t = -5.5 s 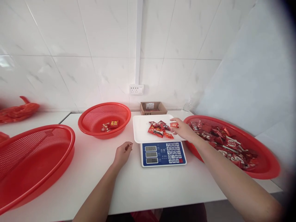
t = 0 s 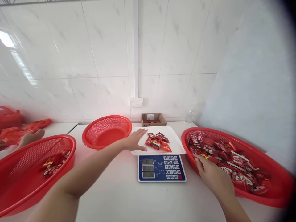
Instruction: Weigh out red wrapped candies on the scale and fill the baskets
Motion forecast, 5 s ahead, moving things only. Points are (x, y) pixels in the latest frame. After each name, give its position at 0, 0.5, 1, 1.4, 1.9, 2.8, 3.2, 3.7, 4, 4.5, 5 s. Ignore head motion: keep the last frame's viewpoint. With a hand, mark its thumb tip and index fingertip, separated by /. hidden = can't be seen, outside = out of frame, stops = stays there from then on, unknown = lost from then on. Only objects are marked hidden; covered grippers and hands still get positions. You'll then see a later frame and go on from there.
orange-red wrapped candy: (166, 148) (166, 148) (166, 148) (169, 146) (154, 133) hidden hidden hidden hidden hidden hidden
handful of red wrapped candies: (153, 142) (150, 136) (126, 138) (108, 139) stops
dark red wrapped candies: (162, 138) (162, 138) (162, 138) (165, 138) (150, 128) hidden hidden hidden hidden hidden hidden
large red and white candy packet: hidden hidden hidden hidden hidden hidden hidden (225, 151) (195, 137) (156, 138) (153, 136)
left hand: (148, 151)/(148, 130) (153, 139)/(153, 136) (132, 131)/(130, 124) (174, 153)/(172, 138) (150, 135)/(156, 133) (125, 149)/(125, 146) (128, 154)/(128, 153) stops
right hand: (198, 159)/(195, 157) (199, 160)/(195, 158) (199, 160)/(195, 158) (200, 161)/(195, 157) (199, 160)/(195, 158) (202, 161)/(198, 155) (217, 171)/(215, 156) (227, 145)/(224, 144) (195, 129)/(194, 128) (165, 130)/(161, 125) (160, 140)/(151, 136)

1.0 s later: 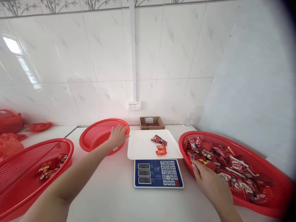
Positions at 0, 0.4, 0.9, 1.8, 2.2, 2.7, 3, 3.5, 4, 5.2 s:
orange-red wrapped candy: (161, 153) (165, 150) (151, 137) hidden hidden hidden hidden hidden hidden hidden
handful of red wrapped candies: (123, 141) (106, 143) stops
dark red wrapped candies: (159, 140) (162, 141) (148, 132) hidden hidden hidden hidden hidden hidden hidden
large red and white candy packet: hidden hidden hidden hidden hidden (223, 156) (192, 141) (153, 142) (151, 140) (152, 140)
left hand: (129, 135)/(128, 127) (171, 158)/(169, 142) (147, 138)/(153, 137) (121, 153)/(121, 150) (124, 158)/(124, 157) (123, 158)/(124, 157) (124, 158)/(125, 157) (122, 157)/(124, 157) (123, 158)/(125, 158) (125, 158)/(126, 157)
right hand: (195, 165)/(192, 163) (196, 166)/(192, 162) (196, 166)/(192, 163) (199, 166)/(195, 160) (216, 177)/(213, 161) (225, 150)/(222, 148) (191, 133)/(191, 132) (162, 133)/(158, 129) (157, 144)/(149, 140) unknown

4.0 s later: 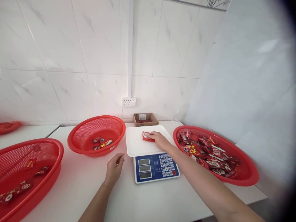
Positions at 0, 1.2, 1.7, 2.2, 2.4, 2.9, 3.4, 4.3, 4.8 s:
dark red candy with white label: hidden hidden hidden hidden hidden hidden (198, 136) (158, 143) (158, 143)
red candy packet: hidden hidden hidden hidden hidden hidden (202, 136) (168, 133) (169, 134)

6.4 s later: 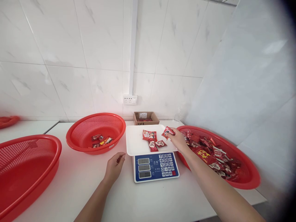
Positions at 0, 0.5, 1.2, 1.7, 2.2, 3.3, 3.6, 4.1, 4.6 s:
red candy packet: (168, 133) (157, 137) stops
small red and white candy: hidden hidden hidden hidden hidden (194, 149) (195, 146) (145, 141) (138, 145)
right hand: (167, 133)/(165, 129) (154, 141)/(153, 132) (157, 137)/(157, 131) (189, 159)/(183, 152) (194, 163)/(187, 162) (192, 147)/(194, 148) (195, 138)/(195, 139) (155, 134)/(156, 129) (193, 159)/(191, 155)

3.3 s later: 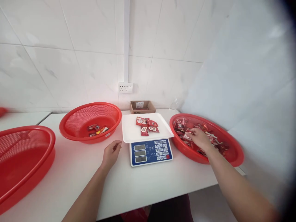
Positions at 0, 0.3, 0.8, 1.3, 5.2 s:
small round red basket: (91, 122) (91, 122) (91, 122) (91, 122) (86, 124)
small red and white candy: (188, 134) (190, 131) (140, 128) (136, 132) (136, 132)
left hand: (121, 144)/(122, 143) (121, 144)/(122, 143) (120, 144)/(121, 144) (119, 144)/(120, 143) (108, 135)/(107, 133)
right hand: (186, 133)/(188, 134) (190, 125)/(189, 126) (151, 122)/(152, 117) (186, 144)/(185, 140) unknown

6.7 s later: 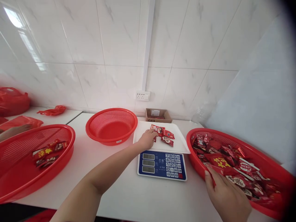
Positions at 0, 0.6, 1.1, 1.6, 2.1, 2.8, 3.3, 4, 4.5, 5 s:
large red and white candy packet: (157, 129) (157, 129) (155, 128) (158, 130) (124, 121) (115, 132) stops
red candy with white label: (154, 139) (127, 120) (118, 133) (118, 133) hidden hidden hidden hidden hidden hidden
dark red candy with white label: (167, 141) (167, 141) (169, 141) (160, 132) (125, 123) hidden hidden hidden hidden hidden
red candy packet: (168, 134) (168, 134) (170, 135) (161, 129) (125, 120) hidden hidden hidden hidden hidden
small red and white candy: (149, 138) (124, 122) (108, 137) stops
small red candy with white label: hidden hidden hidden hidden hidden hidden hidden (205, 135) (152, 132) (152, 132)
long red candy packet: hidden hidden hidden hidden hidden hidden hidden (212, 150) (168, 137) (165, 136)
left hand: (153, 139)/(159, 137) (130, 120)/(132, 118) (175, 147)/(173, 132) (161, 134)/(162, 129) (128, 122)/(126, 117) (132, 147)/(134, 144) stops
right hand: (209, 173)/(209, 166) (209, 173)/(210, 166) (207, 173)/(209, 165) (207, 174)/(209, 166) (207, 174)/(208, 165) (217, 170)/(205, 160) (199, 153)/(200, 152) (202, 137)/(201, 133) (163, 129)/(164, 127) (164, 125)/(166, 125)

